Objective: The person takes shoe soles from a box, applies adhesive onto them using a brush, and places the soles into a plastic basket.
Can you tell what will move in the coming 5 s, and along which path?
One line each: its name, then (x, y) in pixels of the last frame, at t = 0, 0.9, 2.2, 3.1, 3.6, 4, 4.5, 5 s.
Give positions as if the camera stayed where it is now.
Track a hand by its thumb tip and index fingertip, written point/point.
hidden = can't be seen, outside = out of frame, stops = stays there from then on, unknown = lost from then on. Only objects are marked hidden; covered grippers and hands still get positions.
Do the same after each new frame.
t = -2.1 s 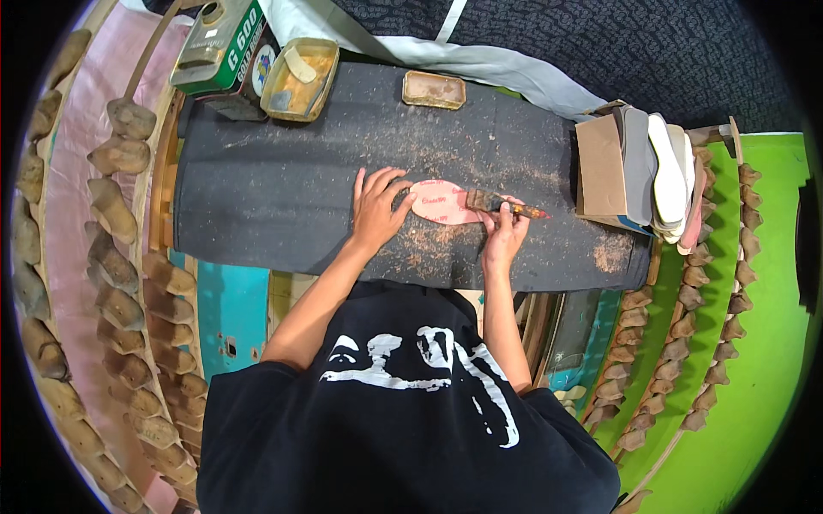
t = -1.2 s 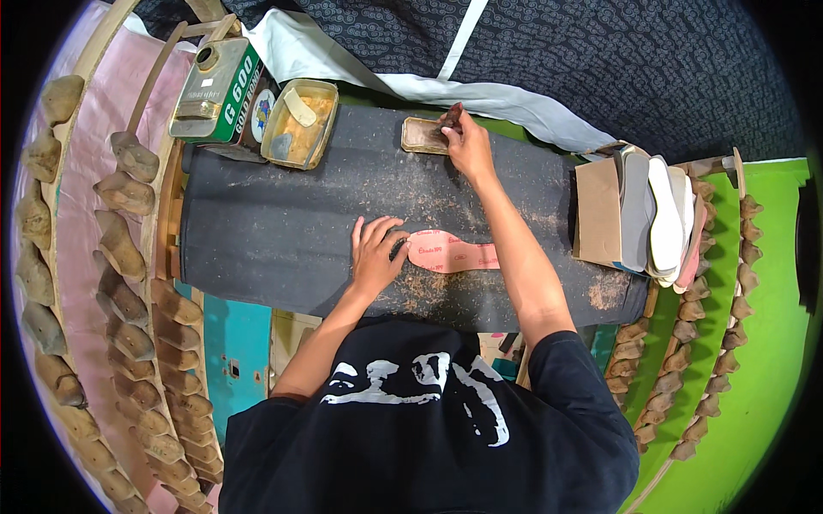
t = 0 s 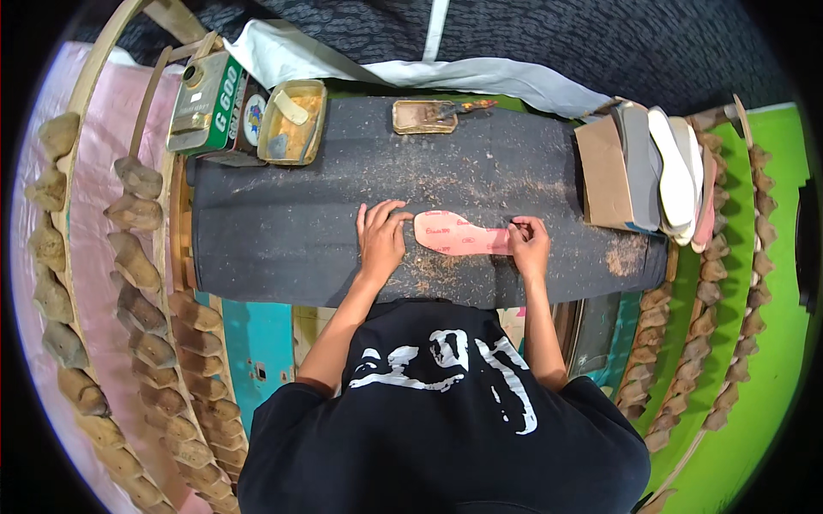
cream sole with pink printed side: (468, 238) (465, 238) (459, 260) (526, 274) (486, 290) (393, 376) (379, 418) (355, 402)
left hand: (402, 225)/(408, 220) (404, 229)/(402, 222) (419, 224)/(431, 219) (507, 252)/(516, 236) (459, 284)/(459, 260) (356, 379)/(347, 354) (370, 417)/(354, 410) (346, 408)/(344, 401)
right hand: (511, 227)/(516, 219) (532, 254)/(526, 251) (471, 319)/(485, 308) (491, 336)/(514, 304) (500, 345)/(501, 314) (455, 384)/(438, 367) (418, 415)/(407, 406) (386, 395)/(375, 391)

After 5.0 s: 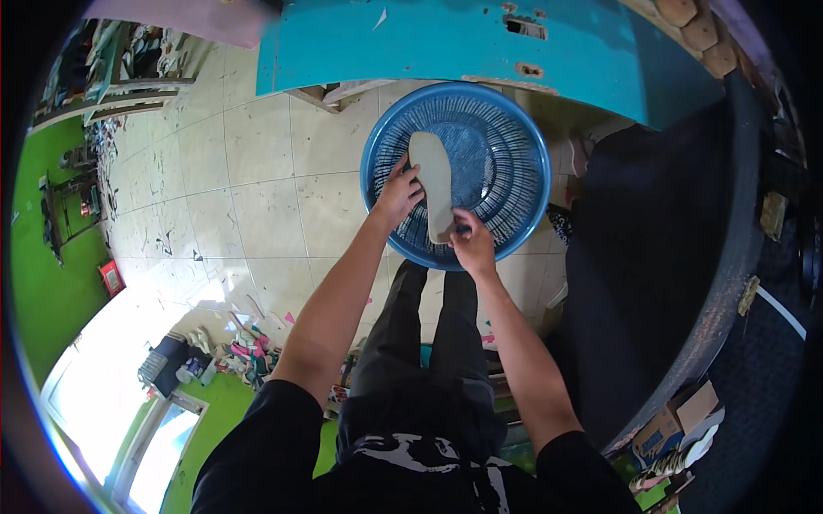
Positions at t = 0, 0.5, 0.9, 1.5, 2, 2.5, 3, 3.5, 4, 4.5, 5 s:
left hand: (416, 167)/(407, 156) (419, 172)/(401, 158) (420, 171)/(397, 156) (414, 177)/(392, 162) (498, 250)/(494, 236) (608, 312)/(609, 302) (651, 363)/(652, 360) (692, 406)/(694, 407) (707, 414)/(714, 421) (712, 414)/(713, 417) (704, 419)/(708, 424)
right hand: (450, 233)/(450, 212) (435, 217)/(441, 197) (432, 212)/(434, 196) (440, 230)/(434, 210) (510, 292)/(518, 286) (601, 359)/(607, 357) (623, 401)/(626, 400) (659, 439)/(662, 443) (681, 447)/(686, 458) stops

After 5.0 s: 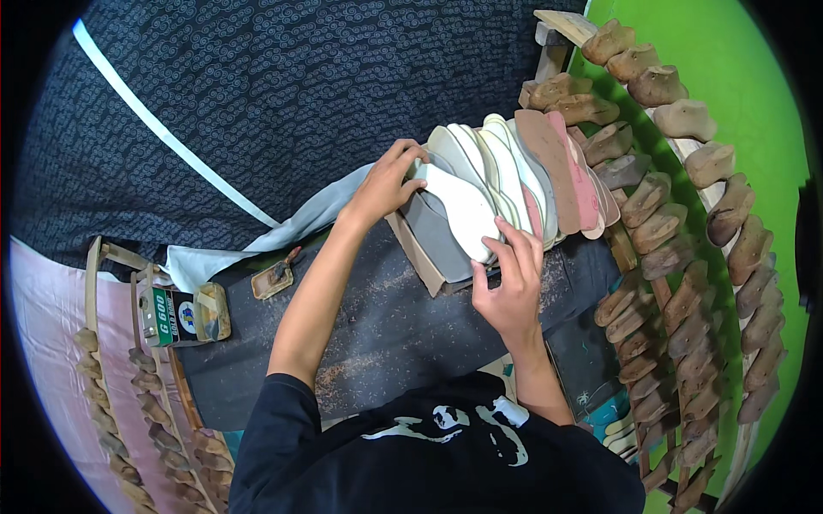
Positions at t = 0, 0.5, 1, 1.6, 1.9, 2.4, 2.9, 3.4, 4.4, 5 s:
white sole with brown side: (459, 208) (459, 210) (423, 220) (296, 357) (304, 386) (284, 371) (300, 360) (309, 352) stops
left hand: (425, 187)/(427, 160) (415, 189)/(408, 169) (387, 205)/(374, 181) (282, 362)/(273, 349) (292, 389)/(298, 371) (295, 369)/(289, 349) (278, 360)/(281, 353) (302, 375)/(290, 358) (283, 317)/(271, 298) (285, 316)/(271, 295)
right hand: (481, 266)/(487, 241) (486, 273)/(491, 254) (492, 284)/(503, 263) (357, 352)/(362, 335) (340, 353)/(350, 337) (308, 383)/(318, 362) (351, 372)/(347, 358) (360, 340)/(353, 328) (272, 268)/(276, 264) (273, 274)/(273, 266)

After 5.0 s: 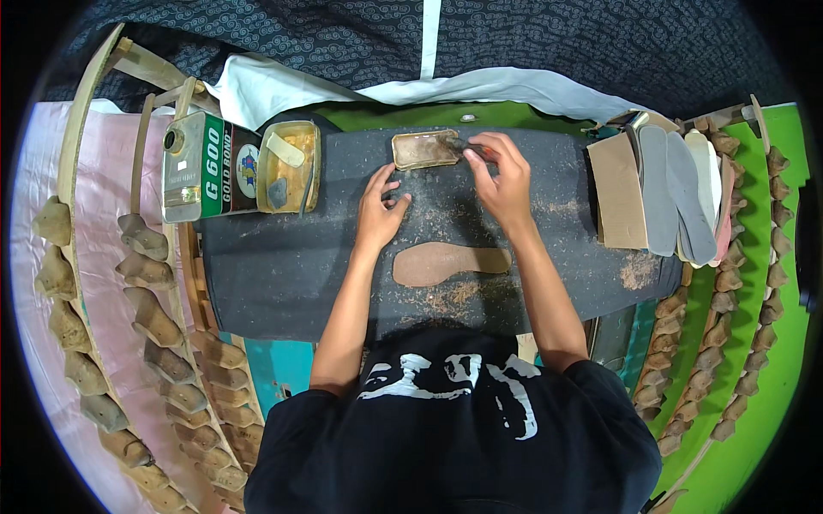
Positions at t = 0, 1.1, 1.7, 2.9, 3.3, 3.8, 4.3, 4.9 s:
glue brush with reddish handle: (471, 146) (465, 265) (448, 263) (423, 255) (458, 223) (439, 235) (437, 256) (455, 256)
left hand: (408, 198)/(393, 164) (416, 288)/(409, 246) (425, 290)/(410, 256) (423, 284)/(400, 242) (425, 288)/(397, 237) (423, 283)/(402, 246) stops
right hand: (470, 151)/(475, 141) (462, 259)/(470, 255) (447, 259)/(454, 254) (422, 254)/(426, 245) (439, 235)/(444, 224) (424, 244)/(430, 237) (426, 266)/(428, 257) (442, 260)/(448, 254)

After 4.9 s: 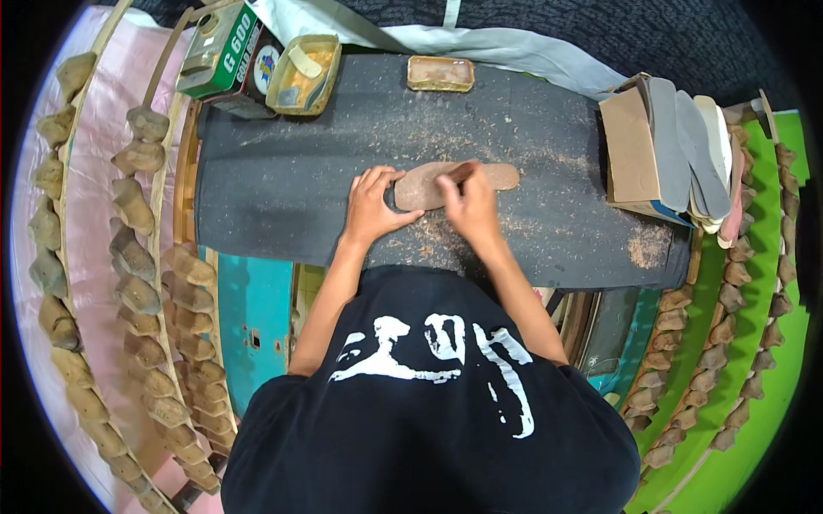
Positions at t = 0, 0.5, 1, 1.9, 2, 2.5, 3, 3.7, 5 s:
glue brush with reddish handle: (457, 176) (475, 180) (485, 175) (539, 159) (508, 164) (474, 154) (392, 203) (410, 170) (497, 176)
right hand: (442, 179)/(450, 176) (461, 183)/(467, 184) (476, 176)/(483, 173) (525, 155)/(532, 156) (511, 161)/(513, 157) (462, 159)/(467, 153) (402, 202)/(397, 193) (404, 176)/(409, 168) (497, 188)/(494, 174)

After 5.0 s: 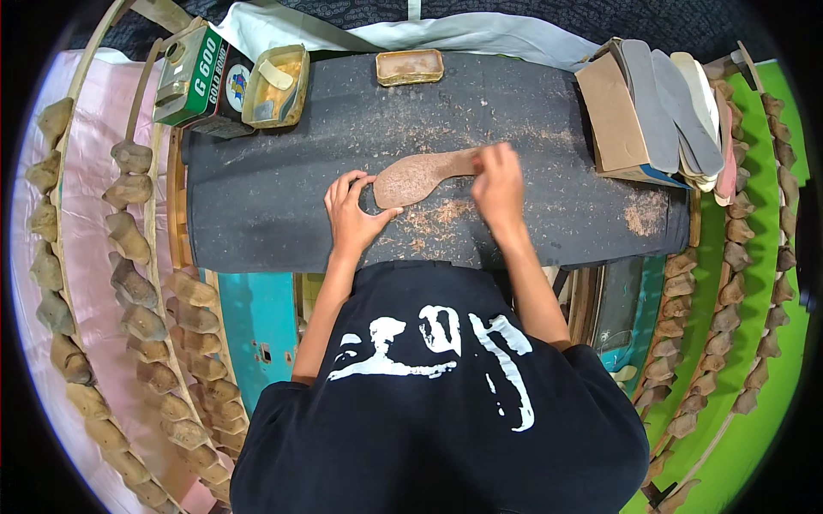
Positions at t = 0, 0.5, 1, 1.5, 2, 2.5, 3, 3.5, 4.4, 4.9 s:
glue brush with reddish handle: (480, 162) (519, 137) (395, 163) (373, 189) (388, 191) (440, 164) (494, 153) (489, 149) (489, 136) (452, 135)
right hand: (481, 174)/(475, 160) (506, 136)/(513, 134) (387, 174)/(393, 165) (376, 191)/(378, 181) (390, 190)/(391, 178) (433, 164)/(439, 160) (482, 152)/(487, 148) (481, 150)/(485, 145) (483, 137)/(486, 129) (438, 144)/(442, 137)

